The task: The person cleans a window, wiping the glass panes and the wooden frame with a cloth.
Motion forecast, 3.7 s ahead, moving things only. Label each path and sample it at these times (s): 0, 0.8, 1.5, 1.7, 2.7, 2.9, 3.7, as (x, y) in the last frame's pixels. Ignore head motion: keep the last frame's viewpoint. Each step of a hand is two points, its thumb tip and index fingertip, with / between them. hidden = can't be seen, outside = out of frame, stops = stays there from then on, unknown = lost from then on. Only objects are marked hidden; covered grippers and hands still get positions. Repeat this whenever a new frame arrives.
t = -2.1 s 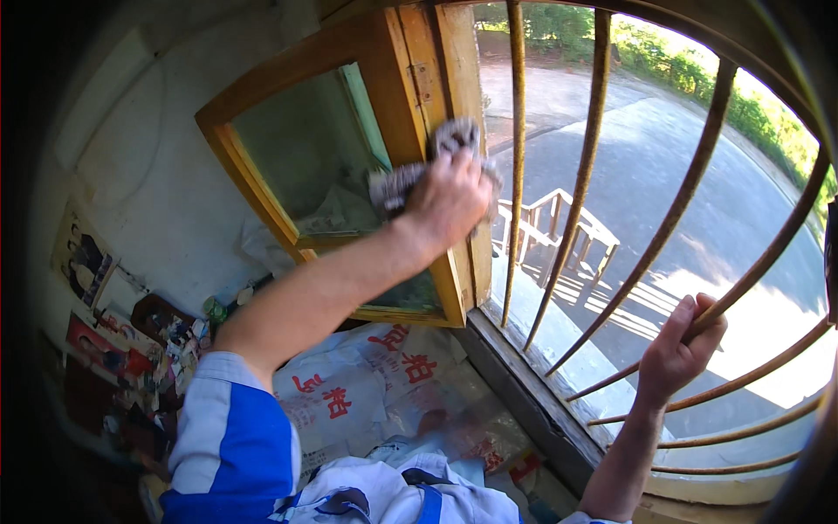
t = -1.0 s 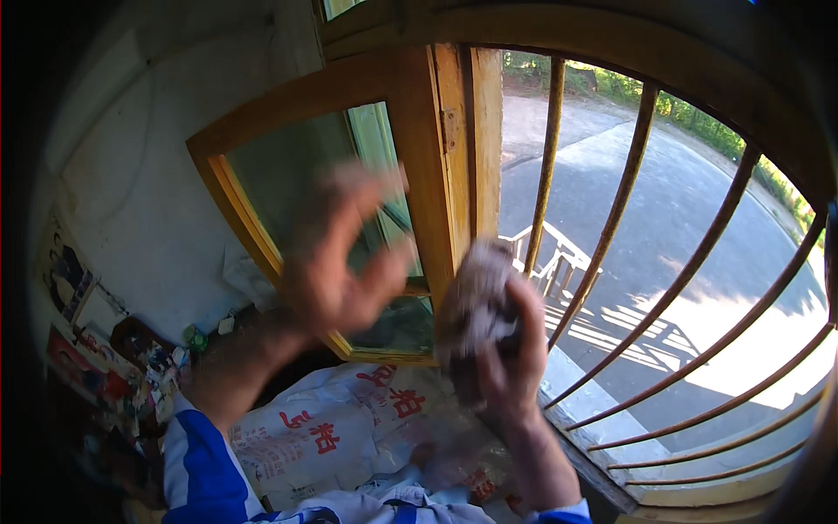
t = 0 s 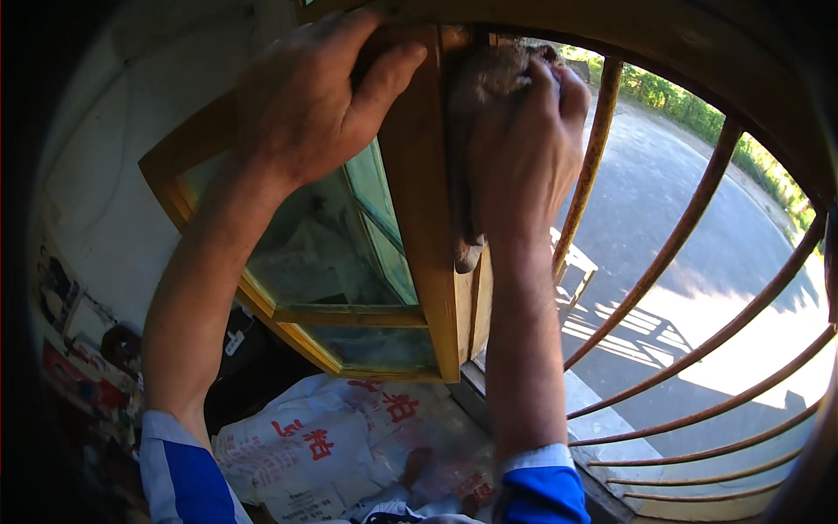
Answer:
gray-brown cleaning cloth: (487, 92) (480, 299) (491, 150) (487, 240) (481, 324) (490, 245) (469, 316)
left hand: (420, 54)/(396, 32) (411, 45)/(392, 15) (413, 55)/(394, 23) (403, 57)/(383, 32) (423, 45)/(400, 19) (429, 41)/(401, 12) (407, 41)/(376, 35)
right hand: (509, 99)/(541, 61) (496, 308)/(511, 277) (508, 166)/(536, 131) (497, 247)/(527, 215) (495, 327)/(501, 307) (515, 255)/(520, 215) (469, 331)/(475, 314)

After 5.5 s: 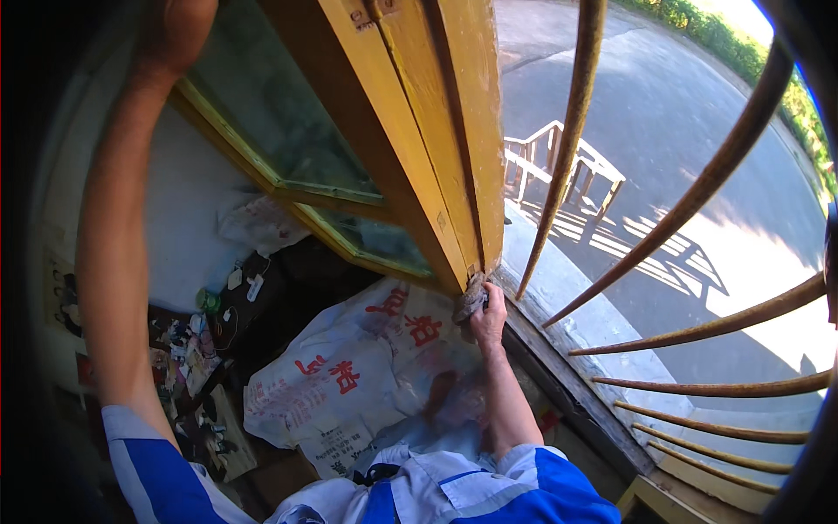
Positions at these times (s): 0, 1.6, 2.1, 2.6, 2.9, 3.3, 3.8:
gray-brown cleaning cloth: (471, 299) (485, 294) (457, 178) (495, 291) (474, 287) outside (428, 137)
yellow wooden window sash with glass panes: (314, 144) hidden hidden (340, 129) (285, 128) (259, 130) (252, 141)
right hand: (493, 297)/(496, 284) (488, 279)/(486, 273) (476, 184)/(484, 147) (481, 291)/(488, 276) (484, 276)/(488, 259) unknown

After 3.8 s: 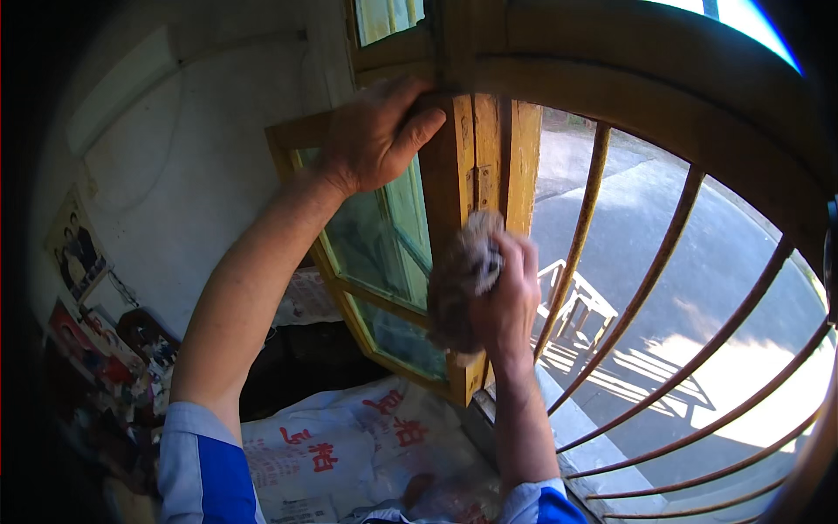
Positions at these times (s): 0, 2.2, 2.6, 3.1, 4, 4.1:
gray-brown cleaning cloth: (465, 278) (514, 152) (507, 165) (492, 345) (494, 338) (491, 305)
yellow wooden window sash with glass panes: (373, 255) (382, 251) (379, 247) (388, 251) (391, 253) (382, 253)
left hand: (441, 119)/(431, 93) (440, 111)/(436, 73) (431, 114)/(429, 82) (413, 113)/(416, 85) (429, 97)/(433, 80) (434, 93)/(437, 79)
right hand: (492, 276)/(496, 239) (530, 174)/(570, 140) (533, 147)/(548, 115) (499, 349)/(519, 326) (504, 324)/(514, 313) (506, 298)/(525, 278)

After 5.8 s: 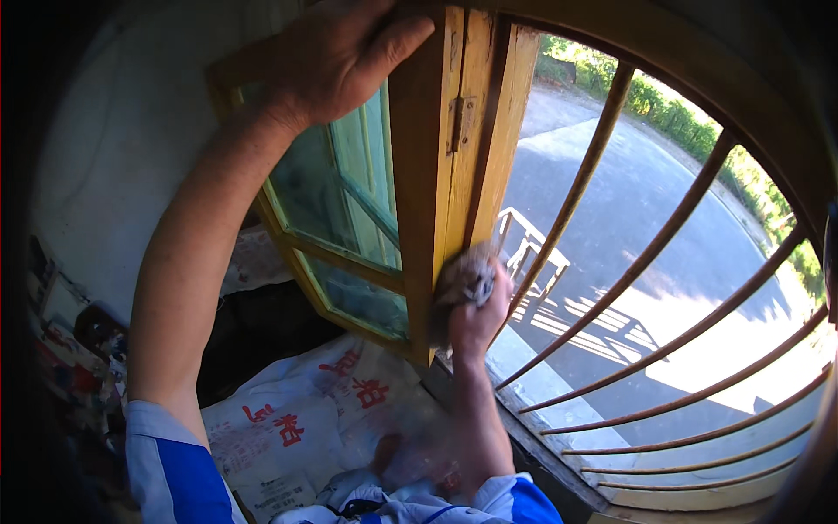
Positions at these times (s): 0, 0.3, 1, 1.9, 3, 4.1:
gray-brown cleaning cloth: (463, 284) (514, 96) (450, 332) (460, 457) (646, 118) (506, 347)
left hand: (418, 30)/outside (451, 29)/outside (421, 8)/outside (479, 312)/(488, 256) (638, 94)/(607, 60) (521, 351)/(515, 338)
right hand: (477, 286)/(493, 261) (554, 77)/(570, 55) (454, 331)/(474, 316) (470, 452)/(481, 433) (692, 372)/(709, 353) (699, 377)/(711, 374)

